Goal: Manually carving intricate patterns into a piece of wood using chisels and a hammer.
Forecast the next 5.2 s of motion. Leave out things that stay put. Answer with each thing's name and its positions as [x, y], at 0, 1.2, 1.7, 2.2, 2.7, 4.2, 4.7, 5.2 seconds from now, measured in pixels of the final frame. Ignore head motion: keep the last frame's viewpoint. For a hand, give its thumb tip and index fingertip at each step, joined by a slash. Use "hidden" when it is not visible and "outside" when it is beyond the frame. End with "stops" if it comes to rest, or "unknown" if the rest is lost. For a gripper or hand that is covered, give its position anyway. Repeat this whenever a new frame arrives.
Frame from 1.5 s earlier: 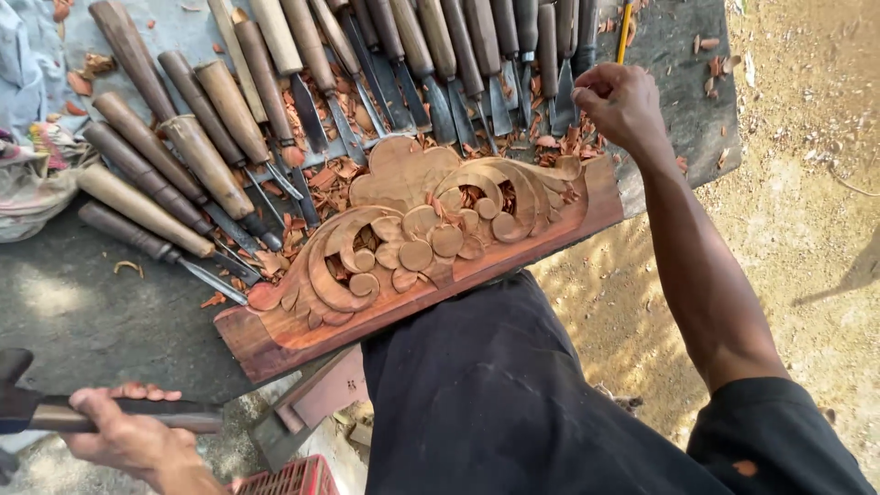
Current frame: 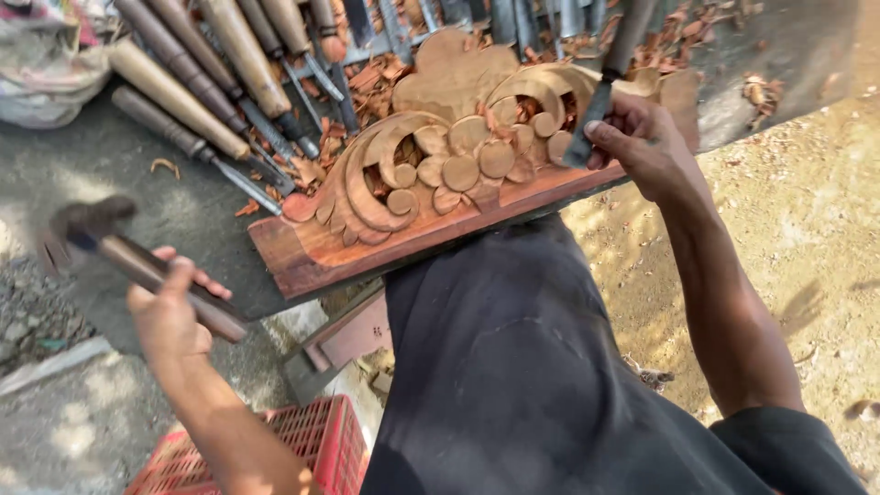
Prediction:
claw hammer: [137, 264] [115, 332] [87, 318] [140, 300] [206, 277] [535, 205] [544, 193] [535, 196]
wide chisel with brown handle: [610, 76] outside outside outside hidden hidden hidden hidden
chisel with dark handle and black collar: outside outside outside outside [652, 114] hidden hidden hidden
left hand: [173, 261]/[161, 257] [101, 299]/[109, 305] [107, 286]/[109, 299] [166, 282]/[164, 286] [250, 253]/[239, 256] [515, 190]/[528, 162] [531, 178]/[564, 140] [531, 183]/[572, 141]
right hand: [590, 121]/[583, 118] outside outside outside [596, 141]/[610, 131] [535, 192]/[536, 175] [527, 193]/[546, 153] [530, 192]/[547, 158]

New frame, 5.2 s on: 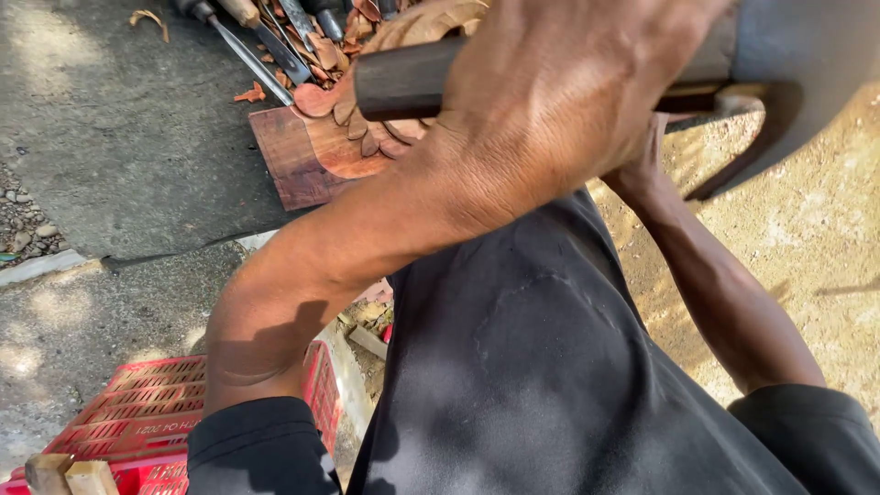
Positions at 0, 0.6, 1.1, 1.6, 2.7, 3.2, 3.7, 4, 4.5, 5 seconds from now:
claw hammer: [660, 62] [684, 85] [672, 86] [687, 78] outside outside [555, 114] [511, 84] [503, 96] [519, 17]
chisel with dark handle and black collar: hidden hidden hidden hidden [592, 124] [624, 91] [645, 93] [624, 181] [606, 115] [641, 109]
left hand: [652, 48]/outside [650, 45]/[661, 23] [644, 51]/outside [657, 62]/[711, 6] [529, 104]/[475, 107] [559, 79]/[503, 107] [568, 136]/[579, 97] [553, 93]/[536, 81] [547, 85]/[535, 84] [564, 90]/[558, 83]
right hand: [573, 124]/[602, 83] [565, 134]/[587, 98] [572, 133]/[589, 90] [573, 131]/[594, 87] [625, 148]/[559, 114] [668, 93]/[589, 110] [686, 63]/[607, 101] [628, 155]/[600, 161] [625, 82]/[584, 118] [670, 72]/[619, 88]

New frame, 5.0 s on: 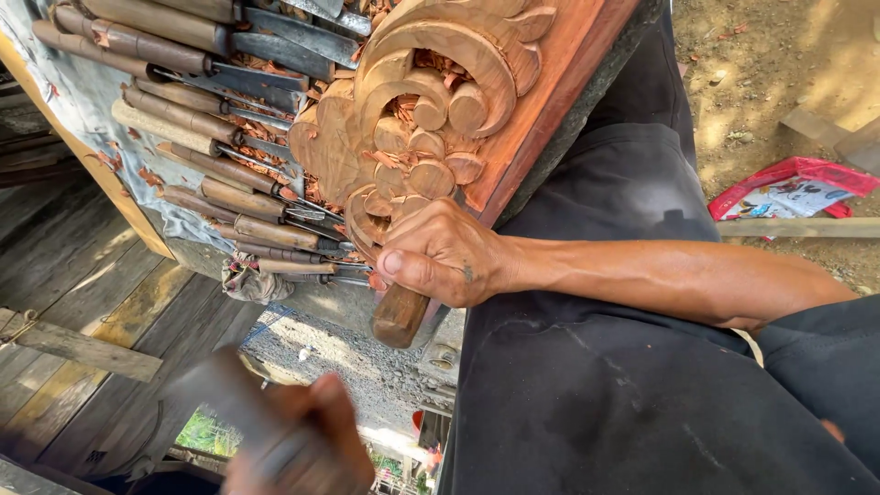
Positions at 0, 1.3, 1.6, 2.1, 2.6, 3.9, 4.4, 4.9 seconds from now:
claw hammer: [261, 426] [350, 377] stops
chisel with dark handle and black collar: [407, 300] [496, 324] [545, 299] [562, 218] [517, 209] [518, 216] [516, 198] [523, 184]
left hand: [324, 389]/[311, 402] [465, 367]/[452, 338] [573, 325]/[559, 305] [607, 220]/[577, 213] [550, 219]/[543, 205] [552, 234]/[553, 218] [540, 196]/[546, 183] [546, 264]/[542, 210]
right hand: [390, 260]/[389, 285] [512, 359]/[489, 320] [539, 339]/[524, 295] [607, 278]/[584, 249] [531, 241]/[561, 215] [549, 264]/[563, 218] [518, 243]/[548, 199] [571, 200]/[562, 150]

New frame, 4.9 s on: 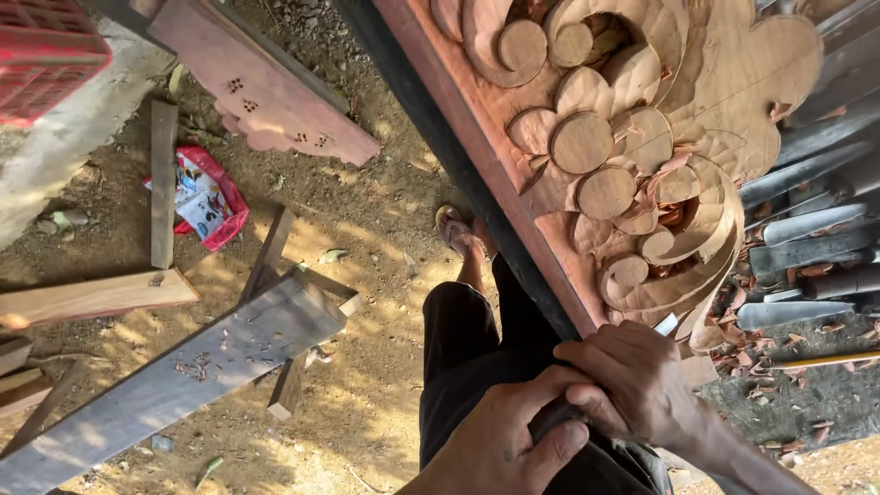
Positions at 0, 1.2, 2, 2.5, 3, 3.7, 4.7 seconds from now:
chisel with dark handle and black collar: [605, 382] [512, 451] [486, 444] [463, 430] [488, 435] [642, 461] [822, 394]
left hand: [581, 435]/[588, 399] [535, 302]/[588, 265] [516, 318]/[555, 269] unknown
right hand: [566, 394]/[567, 351] [553, 421]/[536, 411] [519, 415]/[500, 425] [493, 396]/[479, 401] [519, 403]/[501, 403] [668, 437]/[641, 432] [834, 393]/[813, 374]

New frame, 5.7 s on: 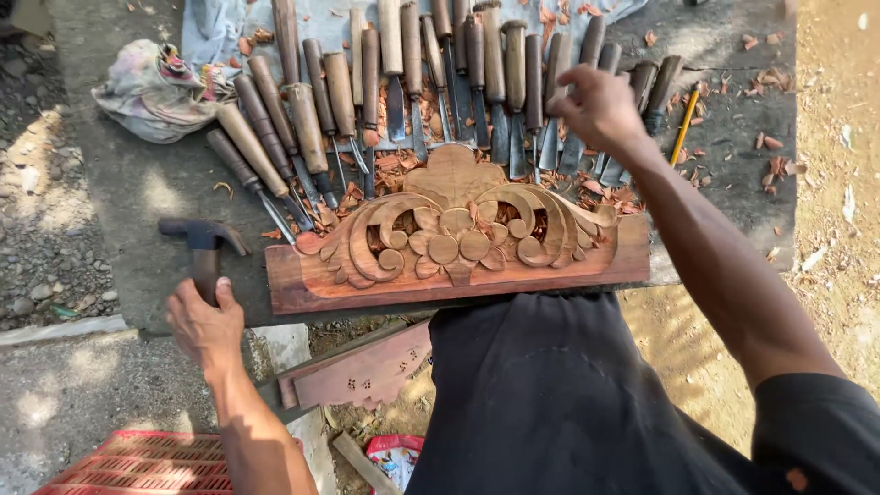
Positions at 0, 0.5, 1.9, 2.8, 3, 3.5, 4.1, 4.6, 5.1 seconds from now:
claw hammer: [205, 268] [217, 274] [213, 311] [320, 395] [446, 426] [521, 451] [535, 386] [545, 403] [530, 449]
narrow chisel with worn wooden handle: hidden hidden [453, 84] [508, 334] [539, 342] [514, 308] [513, 316] stops
left hand: [226, 282]/[188, 282] [244, 289]/[211, 293] [202, 313]/[229, 303] [349, 380]/[337, 372] [449, 403]/[443, 402] [534, 425]/[534, 434] [547, 376]/[549, 390] [546, 371]/[543, 381] [533, 412]/[523, 418]
right hand: [559, 99]/[565, 82] [518, 110]/[549, 76] [459, 74]/[460, 56] [495, 364]/[494, 342] [523, 376]/[543, 354] [509, 345]/[521, 330] stops

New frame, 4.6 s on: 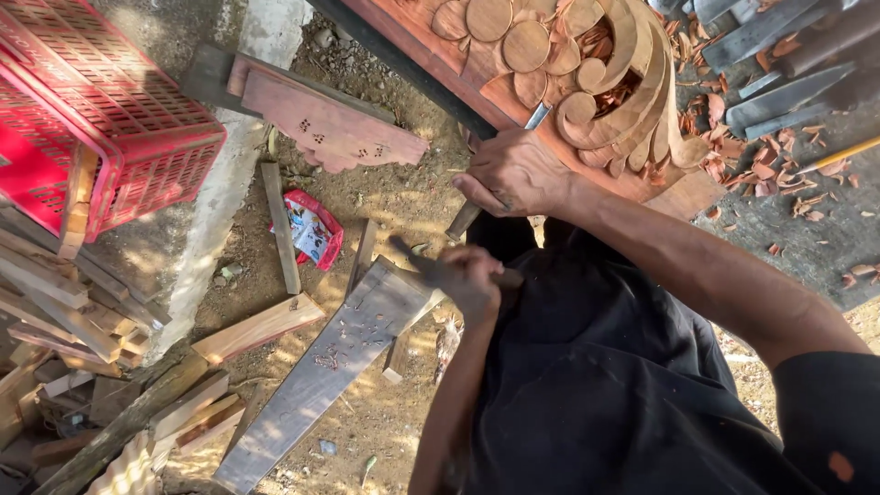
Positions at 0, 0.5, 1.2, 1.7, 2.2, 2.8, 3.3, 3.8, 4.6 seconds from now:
claw hammer: [451, 275] [403, 296] [441, 277] [434, 274] [427, 293] [458, 242] [445, 249] [425, 231] [435, 213]
narrow chisel with worn wooden handle: [499, 170] [504, 174] [505, 164] [512, 159] [503, 178] [508, 155] [504, 164] [488, 139] [498, 127]
left hand: [477, 252]/[467, 257] [434, 272]/[420, 269] [477, 249]/[472, 257] [475, 252]/[466, 253] [464, 266]/[456, 269] [474, 248]/[466, 252] [464, 244]/[458, 246] [440, 211]/[436, 217] [449, 205]/[445, 211]
right hand: [457, 182]/[494, 186] [463, 186]/[495, 190] [465, 166]/[504, 177] [480, 161]/[514, 177] [470, 200]/[490, 192] [465, 169]/[505, 175] [465, 168]/[501, 175] [454, 129]/[479, 145] [477, 107]/[490, 130]

